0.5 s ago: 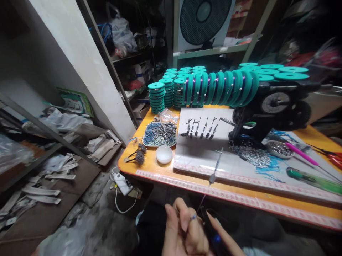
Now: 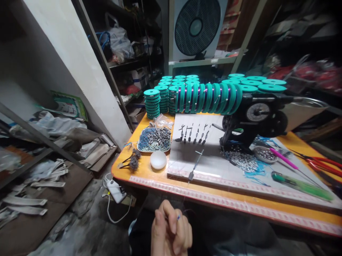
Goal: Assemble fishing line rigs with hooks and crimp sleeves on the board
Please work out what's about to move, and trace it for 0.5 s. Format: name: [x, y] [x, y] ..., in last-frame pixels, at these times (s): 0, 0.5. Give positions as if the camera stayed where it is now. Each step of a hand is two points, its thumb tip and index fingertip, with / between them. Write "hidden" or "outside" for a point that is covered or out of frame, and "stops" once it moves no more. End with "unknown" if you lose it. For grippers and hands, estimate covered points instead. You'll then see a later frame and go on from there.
fishing line rig with dark sinker: [191, 176] [219, 178]
left hand: [157, 207]/[170, 235] [164, 194]/[180, 216]

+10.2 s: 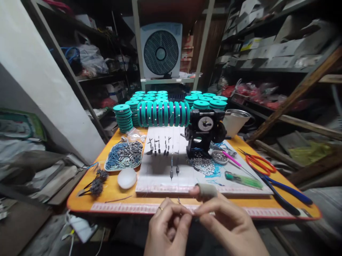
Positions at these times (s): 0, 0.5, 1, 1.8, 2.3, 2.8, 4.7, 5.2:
left hand: [191, 211]/[192, 221] [183, 224]/[186, 233] [187, 231]/[192, 235] [181, 232]/[185, 239] [180, 231]/[183, 237] [180, 234]/[184, 241] unknown
right hand: [196, 212]/[193, 215] [194, 222]/[193, 221] [198, 225]/[196, 208] [189, 223]/[190, 206] [187, 222]/[190, 208] [185, 224]/[193, 209] [213, 202]/[210, 181] [221, 152]/[219, 155]

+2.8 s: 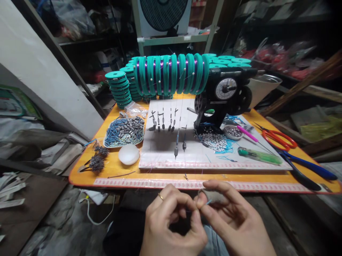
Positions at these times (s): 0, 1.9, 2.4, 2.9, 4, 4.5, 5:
fishing line rig with sinker and blue sleeve: [176, 151] hidden hidden [179, 144] [183, 146] [174, 141] [168, 142]
right hand: [197, 202]/[204, 185] [227, 179]/[224, 157] [237, 126]/[234, 130] [226, 164]/[227, 172] [203, 211]/[211, 187] [204, 177]/[201, 185] [216, 169]/[217, 156]

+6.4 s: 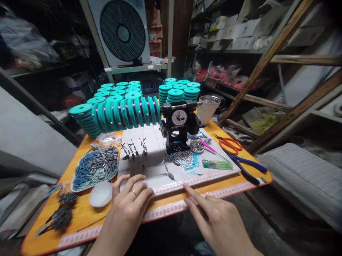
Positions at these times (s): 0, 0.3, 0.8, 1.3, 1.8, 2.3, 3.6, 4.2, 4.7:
fishing line rig with sinker and blue sleeve: [143, 169] [144, 172] [141, 174] [144, 173] [147, 180] [149, 187] [151, 189] [145, 185] [151, 184]
left hand: [150, 192]/[154, 195] [148, 194]/[151, 196] [146, 194]/[149, 197] [146, 193]/[149, 198] [144, 213]/[153, 213] [152, 224]/[154, 227] [151, 235]/[149, 220] [148, 230]/[149, 237] [161, 229]/[158, 234]
right hand: [192, 199]/[185, 184] [191, 201]/[185, 184] [190, 203]/[185, 184] [191, 202]/[186, 185] [173, 222]/[162, 207] [164, 233]/[157, 234] [159, 227]/[148, 237] [197, 203]/[200, 178] unknown

